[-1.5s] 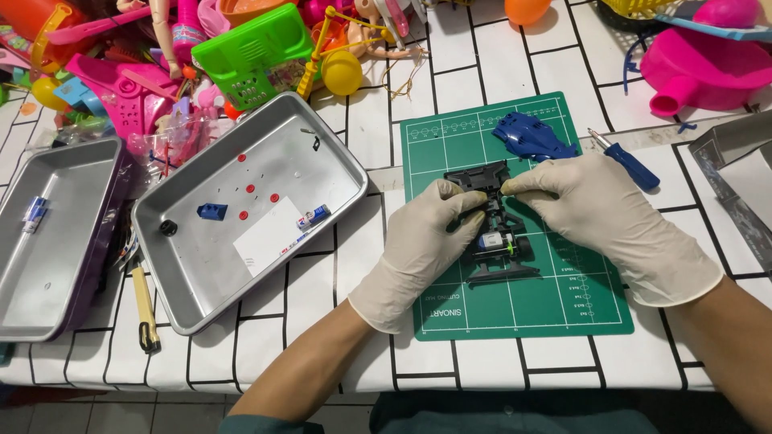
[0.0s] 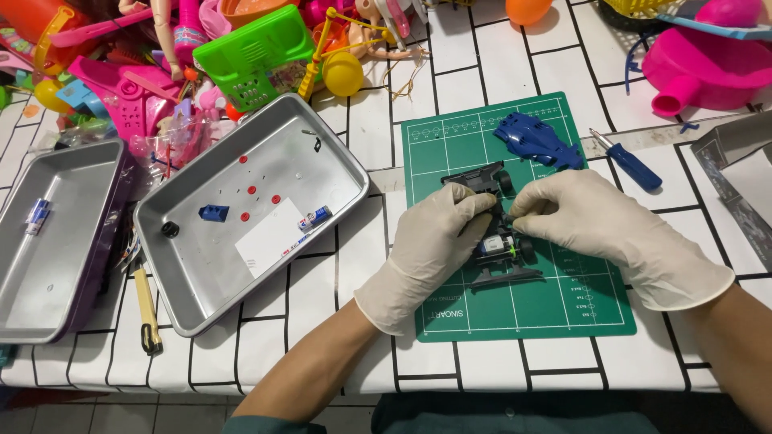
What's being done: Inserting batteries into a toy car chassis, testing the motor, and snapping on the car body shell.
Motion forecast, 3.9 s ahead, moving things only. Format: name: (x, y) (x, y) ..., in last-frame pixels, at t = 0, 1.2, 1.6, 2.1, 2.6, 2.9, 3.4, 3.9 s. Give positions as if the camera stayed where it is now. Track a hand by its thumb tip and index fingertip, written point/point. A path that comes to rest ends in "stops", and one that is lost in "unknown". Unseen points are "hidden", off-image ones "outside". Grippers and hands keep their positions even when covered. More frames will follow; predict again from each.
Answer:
blue toy car body shell: (538, 141) (538, 141) (538, 141) (532, 145) (514, 132) (472, 175) (475, 172) (480, 179)
left hand: (485, 214)/(493, 199) (475, 222)/(478, 200) (459, 200)/(462, 193) (429, 184)/(421, 186) (435, 190)/(426, 172) (414, 175)/(423, 137) (433, 174)/(441, 162) (433, 174)/(446, 159)
right hand: (517, 226)/(510, 222) (516, 228)/(508, 230) (567, 147)/(560, 121) (551, 179)/(551, 128) (552, 158)/(552, 106) (525, 190)/(517, 151) (535, 170)/(541, 116) (537, 197)/(536, 138)

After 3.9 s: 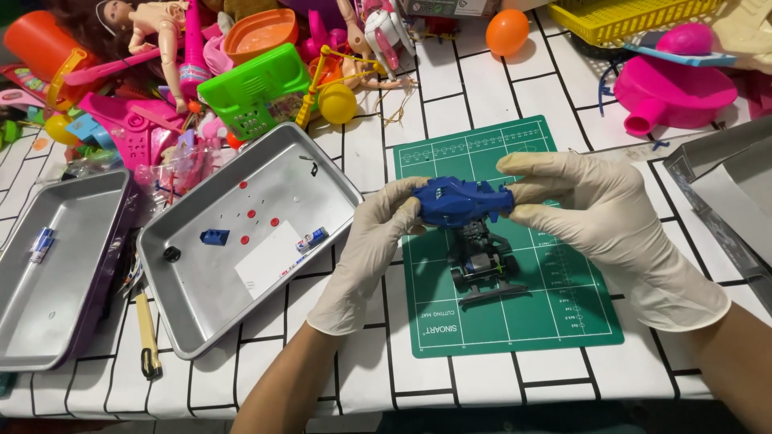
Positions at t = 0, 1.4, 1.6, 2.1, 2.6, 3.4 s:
blue toy car body shell: (461, 201) (481, 272) (468, 241) (447, 224) (473, 225) (464, 237)
left hand: (418, 197)/(430, 183) (474, 275)/(496, 252) (461, 240)/(469, 220) (440, 217)/(452, 201) (411, 207)/(400, 165) (443, 237)/(433, 190)
right hand: (513, 217)/(508, 163) (489, 218)/(475, 207) (492, 215)/(481, 182) (476, 267)/(457, 219) (511, 268)/(482, 219) (495, 279)/(474, 232)

